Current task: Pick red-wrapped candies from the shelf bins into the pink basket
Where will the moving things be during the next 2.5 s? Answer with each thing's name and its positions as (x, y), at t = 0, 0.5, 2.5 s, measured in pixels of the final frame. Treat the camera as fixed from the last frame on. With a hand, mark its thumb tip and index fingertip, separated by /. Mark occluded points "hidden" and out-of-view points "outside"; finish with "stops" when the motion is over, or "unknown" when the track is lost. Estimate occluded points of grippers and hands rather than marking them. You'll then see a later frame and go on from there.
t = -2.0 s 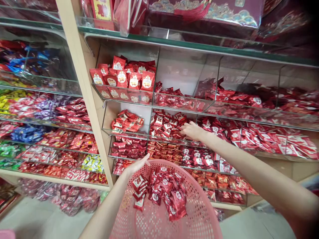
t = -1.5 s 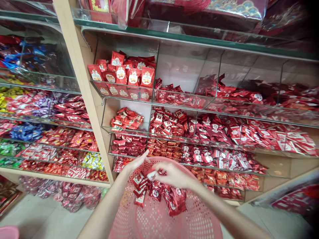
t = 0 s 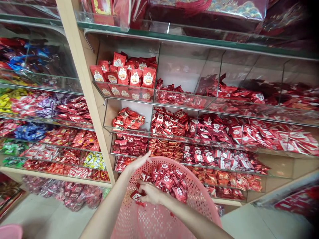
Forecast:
red candy packet with white label: (136, 197) (139, 193) (141, 188)
right hand: (140, 200)/(140, 197) (141, 198)/(144, 194) (162, 133)/(163, 138)

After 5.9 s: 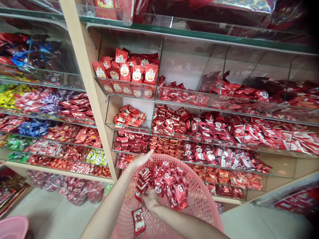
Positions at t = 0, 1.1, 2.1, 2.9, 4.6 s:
red candy packet with white label: (139, 221) (139, 221) (148, 200) (149, 194) hidden
left hand: (152, 151)/(152, 162) (153, 151)/(152, 162) (152, 151)/(152, 162) (153, 152)/(149, 158) (150, 156)/(146, 155)

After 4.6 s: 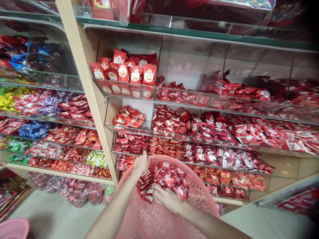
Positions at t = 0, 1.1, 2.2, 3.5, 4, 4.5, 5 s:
pink perforated plastic basket: (165, 202) (167, 198) (167, 194) (167, 198) (167, 198) stops
red candy packet with white label: hidden hidden hidden (156, 163) (157, 161) (157, 161) (152, 188)
left hand: (150, 157)/(147, 156) (149, 157)/(146, 156) (149, 157)/(146, 156) (155, 167)/(151, 167) (154, 165)/(148, 168) (154, 165)/(149, 168) (154, 157)/(152, 164)

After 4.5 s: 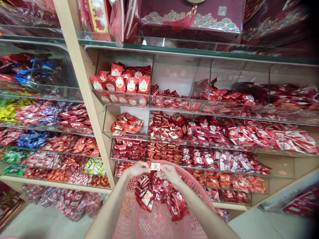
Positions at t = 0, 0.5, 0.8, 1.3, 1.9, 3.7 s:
red candy packet with white label: (156, 166) (151, 194) (148, 194) stops
left hand: (152, 171)/(148, 173) (152, 162)/(151, 170) stops
right hand: (160, 165)/(160, 170) (152, 188)/(158, 191) (149, 188)/(154, 193) (153, 183)/(154, 183) (169, 136)/(174, 129) (138, 224)/(138, 214)

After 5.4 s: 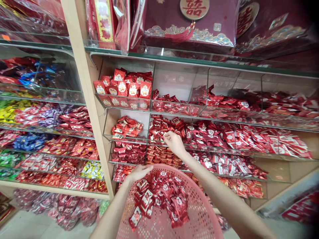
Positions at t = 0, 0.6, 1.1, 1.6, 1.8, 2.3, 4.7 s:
pink perforated plastic basket: (167, 208) (168, 206) (168, 210) (168, 213) stops
red candy packet with white label: hidden hidden (172, 135) (154, 183) (139, 211) (133, 211) (153, 186)
right hand: (165, 138)/(164, 138) (161, 136)/(168, 131) (168, 132)/(171, 136) (155, 178)/(155, 178) (138, 208)/(139, 208) (130, 223)/(134, 207) (156, 181)/(152, 187)

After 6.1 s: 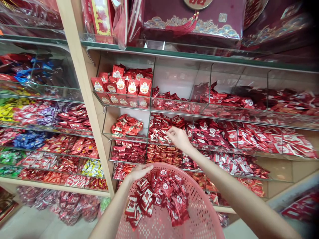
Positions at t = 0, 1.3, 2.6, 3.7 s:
red candy packet with white label: hidden (170, 137) (153, 185) (145, 202)
left hand: (152, 167)/(152, 172) (153, 167)/(152, 171) (149, 161)/(150, 172) (151, 162)/(150, 174)
right hand: (167, 134)/(168, 136) (170, 140)/(173, 139) (154, 175)/(158, 182) (150, 207)/(150, 210)

